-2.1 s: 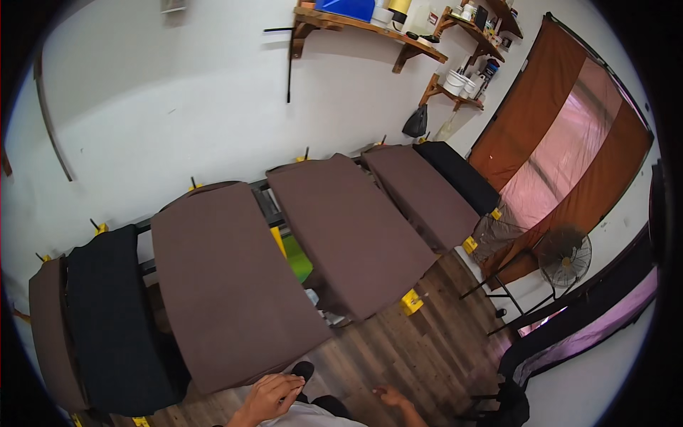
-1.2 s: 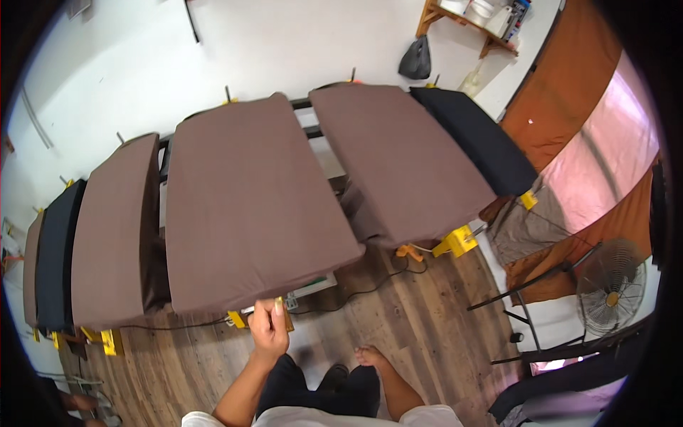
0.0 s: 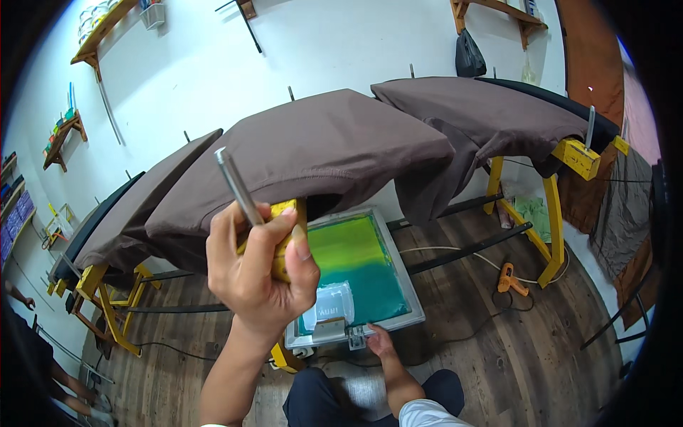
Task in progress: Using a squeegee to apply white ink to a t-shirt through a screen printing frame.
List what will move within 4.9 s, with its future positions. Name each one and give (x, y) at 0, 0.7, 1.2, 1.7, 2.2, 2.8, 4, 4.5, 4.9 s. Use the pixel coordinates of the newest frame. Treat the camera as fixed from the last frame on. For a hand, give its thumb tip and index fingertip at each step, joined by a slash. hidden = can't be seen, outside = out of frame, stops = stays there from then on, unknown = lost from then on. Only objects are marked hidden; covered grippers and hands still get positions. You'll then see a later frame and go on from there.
aluminum screen printing frame with green mesh: (344, 269) (387, 320) hidden hidden hidden hidden (568, 75) (564, 93) (563, 102)
metal-handled squeegee: (330, 330) (367, 381) outside hidden hidden hidden (615, 99) (612, 111) (615, 111)
left hand: (298, 237)/(285, 215) (360, 401)/(379, 385) outside unknown
right hand: (369, 323)/(366, 320) (420, 386)/(416, 376) unknown

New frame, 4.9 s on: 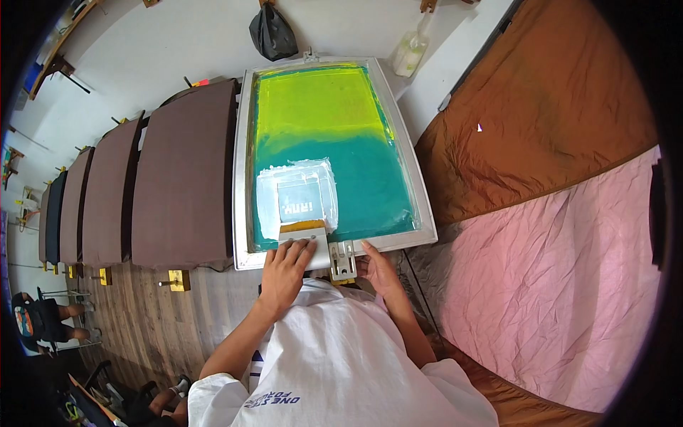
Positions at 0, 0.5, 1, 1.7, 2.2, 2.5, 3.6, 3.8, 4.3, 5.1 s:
metal-handled squeegee: (304, 242) (306, 243) (306, 233) (310, 209) (314, 241) (296, 189) (299, 218) (299, 193) (305, 210) (305, 194)
left hand: (299, 264)/(312, 242) (299, 265)/(315, 242) (289, 247)/(302, 224) (295, 216)/(298, 209) (296, 251)/(307, 232) (283, 201)/(293, 188) (284, 228)/(296, 212) (285, 201)/(299, 186) (289, 217)/(300, 201) (289, 204)/(296, 193)
right hand: (366, 243)/(358, 244) (364, 244)/(364, 270) (315, 244)/(315, 220) (322, 215)/(318, 210) (329, 247)/(318, 232) (312, 195)/(305, 187) (316, 218)/(308, 210) (318, 195)/(309, 184) (322, 209)/(313, 200) (322, 199)/(312, 188)

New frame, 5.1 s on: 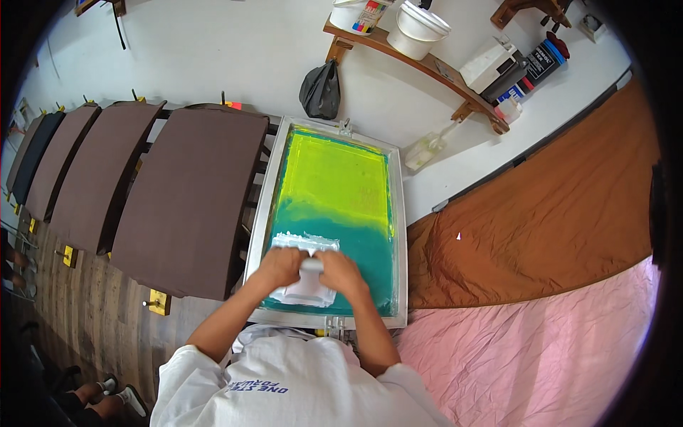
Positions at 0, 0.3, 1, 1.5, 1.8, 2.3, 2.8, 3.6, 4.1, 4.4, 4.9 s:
metal-handled squeegee: (311, 265) (307, 283) (310, 286) (300, 254) (294, 305) (291, 262) (310, 257) (316, 255) (317, 260) (324, 270) (306, 243)
left hand: (295, 270)/(303, 261) (289, 287)/(304, 273) (294, 290)/(311, 277) (287, 256)/(301, 246) (282, 310)/(298, 296) (280, 266)/(295, 256) (294, 259)/(304, 252) (299, 259)/(308, 252) (300, 265)/(308, 258) (309, 273)/(317, 266) (287, 250)/(297, 245)
right hand: (325, 273)/(317, 261) (321, 288)/(311, 271) (322, 296)/(315, 276) (315, 262)/(309, 251) (309, 308)/(300, 291) (307, 268)/(300, 255) (323, 264)/(318, 253) (329, 263)/(320, 248) (331, 267)/(322, 254) (336, 278)/(330, 263) (320, 256)/(314, 243)

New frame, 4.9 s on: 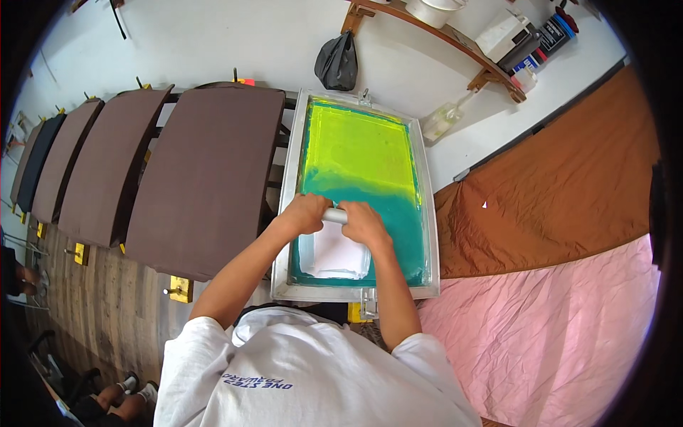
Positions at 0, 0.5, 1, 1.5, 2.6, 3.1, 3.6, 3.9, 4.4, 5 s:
metal-handled squeegee: (334, 215) (336, 274) (339, 269) (343, 237) (342, 242) (336, 281) (340, 225) (337, 265) (341, 246) (345, 237)
left hand: (315, 223)/(324, 217) (319, 280)/(327, 264) (319, 276)/(336, 259) (327, 244)/(339, 229) (324, 248)/(331, 239) (316, 287)/(333, 271) (321, 229)/(332, 221) (320, 267)/(334, 256) (323, 250)/(336, 242) (326, 243)/(339, 234)
right hand: (350, 227)/(342, 214) (350, 276)/(339, 267) (350, 280)/(343, 260) (355, 246)/(346, 228) (353, 247)/(346, 237) (350, 287)/(339, 269) (354, 234)/(344, 224) (352, 272)/(341, 255) (354, 255)/(346, 237) (359, 248)/(348, 231)

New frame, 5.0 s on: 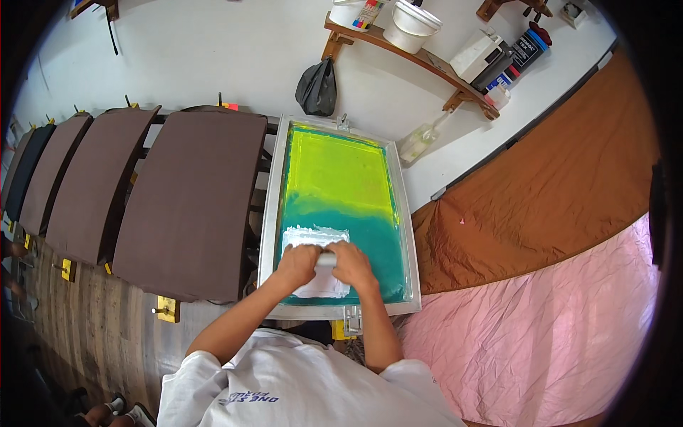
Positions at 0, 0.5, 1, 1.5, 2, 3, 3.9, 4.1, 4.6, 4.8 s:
metal-handled squeegee: (326, 258) (327, 276) (317, 302) (309, 272) (325, 248) (320, 296) (320, 280) (318, 252) (318, 279) (318, 253)
left hand: (307, 265)/(319, 255) (306, 283)/(317, 272) (301, 311)/(316, 291) (291, 280)/(310, 264) (310, 252)/(321, 242) (303, 307)/(317, 288) (303, 284)/(316, 271) (300, 259)/(315, 247) (299, 286)/(314, 268) (300, 259)/(314, 246)
right hand: (339, 268)/(328, 253) (340, 282)/(329, 267) (332, 311)/(324, 294) (323, 275)/(316, 263) (340, 256)/(333, 244) (333, 306)/(325, 287) (336, 284)/(327, 272) (333, 258)/(325, 247) (334, 282)/(324, 270) (335, 256)/(326, 244)

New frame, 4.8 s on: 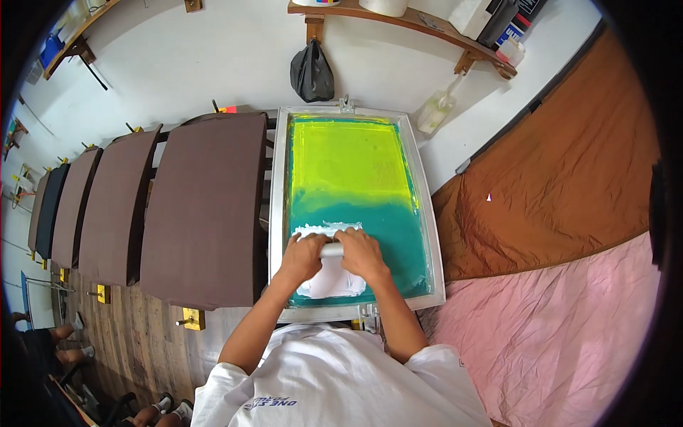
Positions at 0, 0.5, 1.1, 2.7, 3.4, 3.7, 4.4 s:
metal-handled squeegee: (332, 250) (333, 294) (330, 307) (331, 251) (332, 273) (332, 301) (332, 305)
left hand: (314, 257)/(327, 243) (316, 302)/(329, 285) (315, 312)/(330, 294) (315, 257)/(323, 247) (317, 279)/(327, 263) (317, 311)/(329, 293) (316, 314)/(332, 291)
right hand: (349, 251)/(340, 240) (349, 296)/(341, 285) (349, 308)/(338, 294) (345, 254)/(337, 244) (348, 276)/(340, 263) (349, 309)/(340, 292) (349, 313)/(339, 296)

